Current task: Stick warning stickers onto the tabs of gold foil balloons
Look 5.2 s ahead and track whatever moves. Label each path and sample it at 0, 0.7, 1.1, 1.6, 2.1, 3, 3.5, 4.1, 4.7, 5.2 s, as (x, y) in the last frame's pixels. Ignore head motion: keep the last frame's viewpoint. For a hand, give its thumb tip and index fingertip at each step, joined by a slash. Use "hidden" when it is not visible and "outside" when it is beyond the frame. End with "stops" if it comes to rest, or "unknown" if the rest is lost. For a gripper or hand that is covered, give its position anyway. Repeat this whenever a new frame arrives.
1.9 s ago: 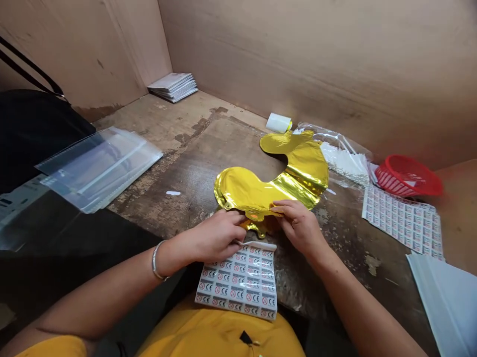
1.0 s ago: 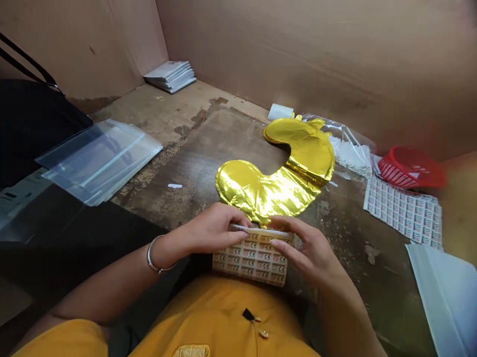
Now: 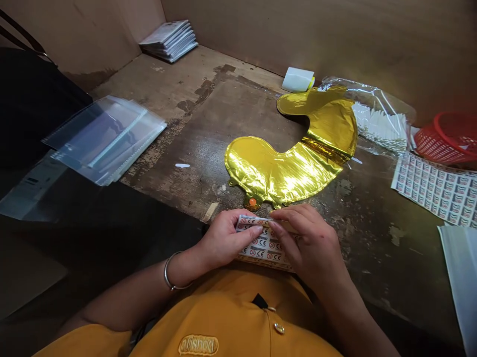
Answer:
sheet of CE warning stickers: (262, 244) (258, 244) (269, 251) (267, 248) (266, 248) (265, 246) (269, 250) (269, 242) (273, 239) (275, 235)
gold foil balloon: (282, 175) (282, 175) (282, 175) (282, 175) (282, 175) (282, 175) (278, 167) (282, 164) (313, 116) (324, 117)
left hand: (264, 231)/(260, 230) (265, 215)/(265, 232) (259, 227)/(264, 226) (257, 224)/(257, 223) (257, 223)/(258, 223) (255, 223)/(255, 222) (256, 226)/(258, 226) (266, 216)/(263, 214) (260, 213)/(259, 214) (263, 210)/(264, 212)
right hand: (274, 223)/(270, 220) (274, 231)/(263, 226) (291, 190)/(290, 193) (266, 187)/(267, 192) (262, 191)/(263, 196) (268, 191)/(261, 187) (263, 195)/(262, 198) (278, 171)/(280, 179) (335, 116)/(332, 126) (333, 163)/(327, 151)

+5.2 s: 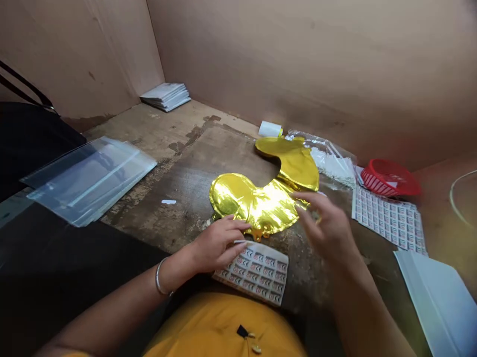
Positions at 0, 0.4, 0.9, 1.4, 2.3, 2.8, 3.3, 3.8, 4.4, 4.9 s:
sheet of CE warning stickers: (255, 272) (261, 277) (251, 281) (251, 281) (236, 286) (256, 283) stops
left hand: (244, 246)/(245, 248) (249, 258)/(249, 253) (246, 260)/(247, 262) (244, 261)/(248, 263) (247, 264)/(244, 269) (235, 267)/(238, 265) (236, 268)/(237, 266) (235, 267)/(236, 266) (235, 268)/(236, 266) (235, 265)/(241, 259)
right hand: (297, 202)/(292, 191) (277, 260)/(278, 266) (258, 255)/(255, 249) (256, 255)/(254, 257) (251, 273)/(243, 273) (246, 220)/(247, 224) (242, 221)/(243, 227) (241, 221)/(242, 226) (240, 221)/(241, 226) (254, 210)/(251, 210)

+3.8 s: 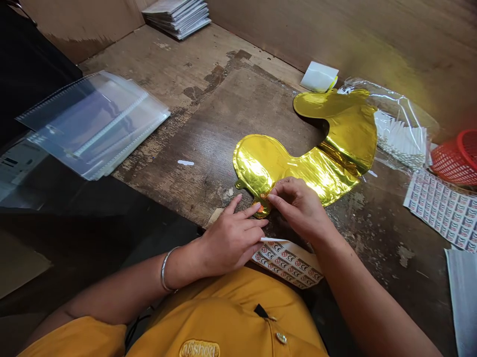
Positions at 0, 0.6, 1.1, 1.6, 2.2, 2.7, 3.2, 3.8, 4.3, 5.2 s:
sheet of CE warning stickers: (283, 263) (282, 262) (286, 260) (288, 270) (287, 267) (290, 267) (299, 265) (286, 261) (286, 254) (325, 276)
gold foil balloon: (294, 172) (294, 172) (294, 172) (296, 175) (297, 173) (299, 175) (301, 174) (303, 169) (327, 158) (391, 131)
left hand: (261, 243)/(261, 242) (261, 244)/(261, 242) (261, 241)/(267, 236) (262, 246)/(263, 243) (262, 242)/(258, 242) (262, 243)/(259, 243) (268, 237)/(267, 238) (269, 228)/(263, 227) (267, 225)/(268, 227) (293, 251)/(286, 245)
right hand: (271, 195)/(271, 200) (268, 194)/(269, 200) (288, 183)/(283, 183) (276, 207)/(267, 205) (269, 210)/(262, 202) (269, 204)/(264, 207) (284, 184)/(283, 194) (290, 201)/(282, 191) unknown

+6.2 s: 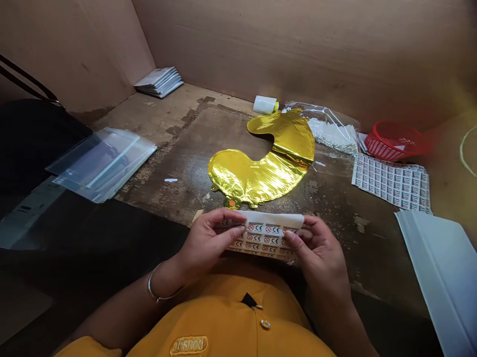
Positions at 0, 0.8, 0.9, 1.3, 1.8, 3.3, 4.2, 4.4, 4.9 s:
sheet of CE warning stickers: (264, 235) (262, 239) (262, 239) (263, 240) (250, 246) (228, 255) (225, 254) stops
small warning sticker: hidden hidden hidden hidden hidden (258, 229) (253, 227) (249, 223) (251, 226)
left hand: (245, 230)/(245, 223) (241, 227)/(239, 222) (238, 227)/(239, 226) (233, 227)/(230, 228) (229, 216)/(222, 222) (247, 230)/(247, 232) (244, 231)/(243, 234) stops
right hand: (289, 233)/(291, 223) (288, 240)/(290, 234) (290, 240)/(291, 236) (297, 238)/(300, 242) (282, 233)/(281, 236) (258, 226)/(255, 223) (262, 214)/(262, 214) (253, 222)/(249, 216) (256, 228)/(250, 228)

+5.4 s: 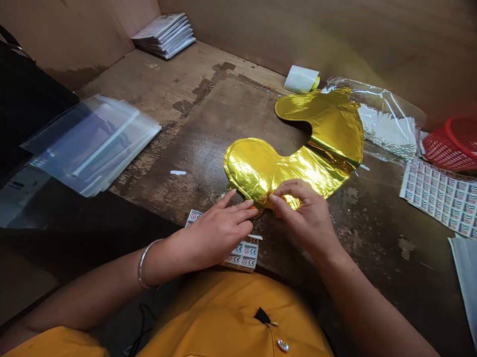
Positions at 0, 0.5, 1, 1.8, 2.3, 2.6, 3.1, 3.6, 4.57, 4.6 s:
sheet of CE warning stickers: (227, 243) (227, 244) (228, 244) (228, 243) (228, 244) (230, 243) (236, 245) (237, 247) (250, 255) (257, 256)
gold foil balloon: (283, 174) (283, 174) (283, 174) (283, 174) (282, 172) (282, 172) (283, 171) (284, 169) (332, 121) (332, 121)
small warning sticker: (269, 197) (260, 199) (259, 198) (262, 197) hidden hidden hidden hidden hidden hidden
left hand: (243, 231)/(246, 235) (244, 232)/(248, 234) (244, 230)/(249, 233) (245, 231)/(248, 233) (243, 225)/(241, 228) (244, 223)/(244, 224) (251, 224)/(252, 224) (257, 224)/(253, 226) (267, 234)/(268, 230) (265, 235)/(266, 231)
right hand: (274, 196)/(274, 199) (263, 195)/(263, 200) (262, 196)/(262, 200) (276, 196)/(266, 189) (264, 201)/(264, 205) (269, 191)/(266, 200) (273, 175)/(280, 194) (285, 193)/(277, 188) (276, 239)/(272, 238) (277, 238)/(274, 238)

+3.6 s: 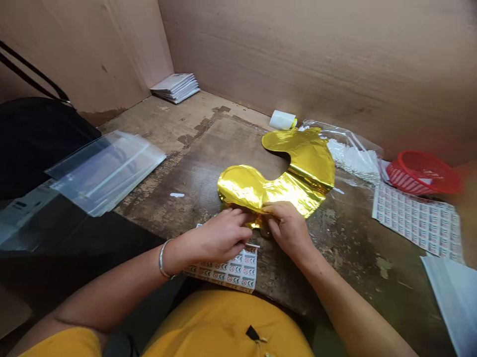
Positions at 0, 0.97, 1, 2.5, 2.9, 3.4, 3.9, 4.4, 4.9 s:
sheet of CE warning stickers: (225, 266) (236, 272) (242, 273) (229, 296) (226, 290) (231, 271) stops
gold foil balloon: (268, 193) (306, 155) stops
left hand: (244, 243)/(240, 245) (250, 251)/(252, 248) (249, 252)/(250, 249) (251, 261)/(243, 266) (248, 253)/(242, 264) (233, 245)/(235, 248) (234, 245)/(235, 248) stops
right hand: (269, 215)/(263, 210) (258, 256)/(255, 256) (259, 255)/(258, 256) (260, 268)/(252, 266) (263, 269)/(255, 270) (253, 218)/(254, 222) (250, 217)/(252, 222) (248, 217)/(250, 221) (266, 215)/(258, 210)

